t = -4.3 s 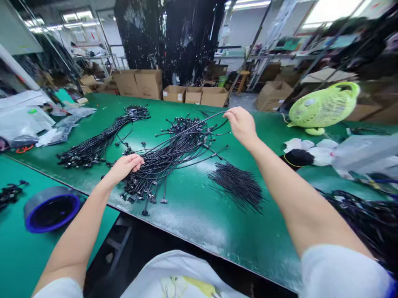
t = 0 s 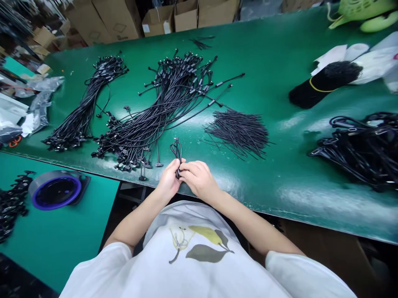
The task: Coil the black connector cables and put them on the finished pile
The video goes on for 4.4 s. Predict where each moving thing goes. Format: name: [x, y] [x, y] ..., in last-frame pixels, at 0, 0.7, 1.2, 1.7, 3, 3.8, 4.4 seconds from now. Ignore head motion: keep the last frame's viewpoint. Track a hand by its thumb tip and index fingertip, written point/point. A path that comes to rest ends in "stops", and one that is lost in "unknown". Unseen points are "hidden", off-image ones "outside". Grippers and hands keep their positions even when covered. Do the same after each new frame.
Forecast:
black connector cable: [178, 161] [195, 189] [200, 162] [205, 163] [182, 186] [181, 151] [188, 159]
left hand: [182, 157]/[184, 162] [195, 187]/[193, 194] [198, 166]/[196, 173] [206, 167]/[205, 175] [197, 178]/[194, 177] [188, 155]/[192, 167] [193, 161]/[198, 155]
right hand: [182, 176]/[181, 177] [196, 188]/[201, 187] [266, 148]/[263, 149] [253, 152]/[249, 152] [188, 182]/[197, 179] [189, 162]/[192, 162] [193, 163]/[190, 166]

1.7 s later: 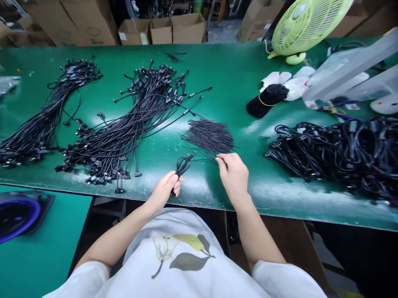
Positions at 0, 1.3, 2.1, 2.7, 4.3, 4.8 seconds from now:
black connector cable: [180, 170] [160, 195] [158, 159] [164, 167] [269, 144] hidden
left hand: [180, 174]/[181, 181] [173, 185]/[171, 184] [163, 163]/[169, 174] [168, 169]/[174, 162] [145, 131]/[144, 129] unknown
right hand: [221, 157]/[218, 157] [165, 190]/[174, 186] [166, 170]/[168, 169] [169, 170]/[166, 174] [256, 148]/[250, 150] outside

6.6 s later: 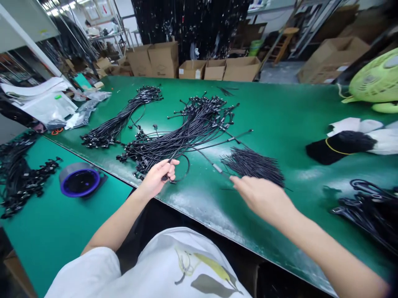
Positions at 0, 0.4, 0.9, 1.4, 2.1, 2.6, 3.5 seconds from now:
black connector cable: [185, 156] [207, 179] [202, 182] [213, 193] [208, 196] [212, 195] [216, 217]
left hand: [171, 163]/[177, 161] [204, 185]/[209, 184] [198, 184]/[197, 191] [213, 212]/[216, 212] [213, 195]/[210, 205] [217, 197]/[214, 203] [215, 216]/[213, 222]
right hand: [237, 186]/[232, 182] [213, 182]/[210, 178] [211, 170]/[209, 178] [227, 173]/[204, 183] [217, 164]/[203, 173] [222, 164]/[211, 172] [224, 219]/[215, 206]

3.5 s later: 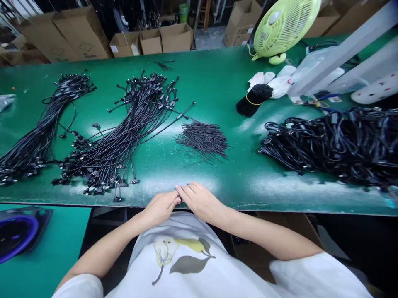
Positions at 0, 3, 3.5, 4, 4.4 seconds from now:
black connector cable: [180, 199] [153, 170] [153, 152] [146, 173] [159, 172]
left hand: [179, 198]/[180, 203] [156, 170]/[156, 170] [150, 163]/[168, 169] [128, 176]/[148, 174] [160, 178]/[163, 169]

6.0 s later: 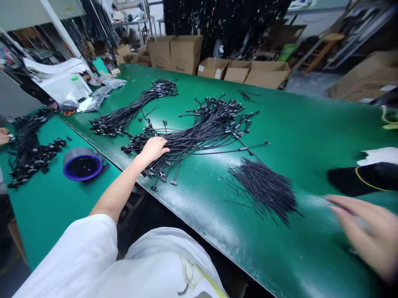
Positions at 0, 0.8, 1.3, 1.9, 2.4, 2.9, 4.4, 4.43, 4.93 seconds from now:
black connector cable: hidden [182, 129] [189, 97] [197, 176] [197, 148] [209, 183] [208, 204] [211, 204] [246, 211]
left hand: [168, 148]/[168, 141] [162, 139]/[165, 135] [148, 113]/[152, 115] [196, 158]/[201, 158] [166, 145]/[173, 145] [202, 181]/[204, 190] [191, 208]/[197, 210] [194, 209]/[200, 211] [179, 189]/[173, 200]
right hand: [294, 202]/[277, 193] [208, 121]/[202, 119] [240, 85]/[241, 83] [217, 178]/[225, 183] [257, 171]/[252, 169] [210, 180]/[216, 177] [227, 216]/[217, 210] [227, 215]/[218, 210] [331, 241]/[309, 232]

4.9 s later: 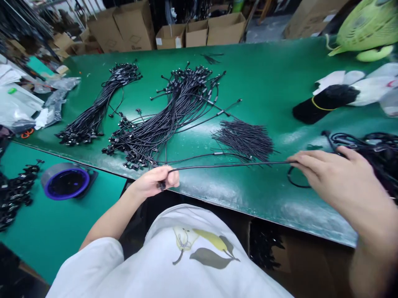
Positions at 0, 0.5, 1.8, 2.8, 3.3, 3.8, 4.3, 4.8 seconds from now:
black connector cable: [230, 166] [257, 152] [182, 150] [192, 161] [197, 165] [198, 177] [210, 186] [218, 187]
left hand: [166, 169]/[166, 182] [161, 160]/[167, 179] [138, 149]/[147, 143] [188, 159]/[193, 165] [197, 170]/[196, 176] [206, 184]/[203, 177] [211, 186]/[219, 195] [221, 178]/[221, 194]
right hand: [298, 163]/[283, 164] [369, 163]/[347, 155] [252, 156]/[245, 152] [203, 156]/[198, 152] [202, 155]/[197, 158] [185, 181]/[190, 160] [219, 145]/[205, 156] [235, 137]/[222, 156]

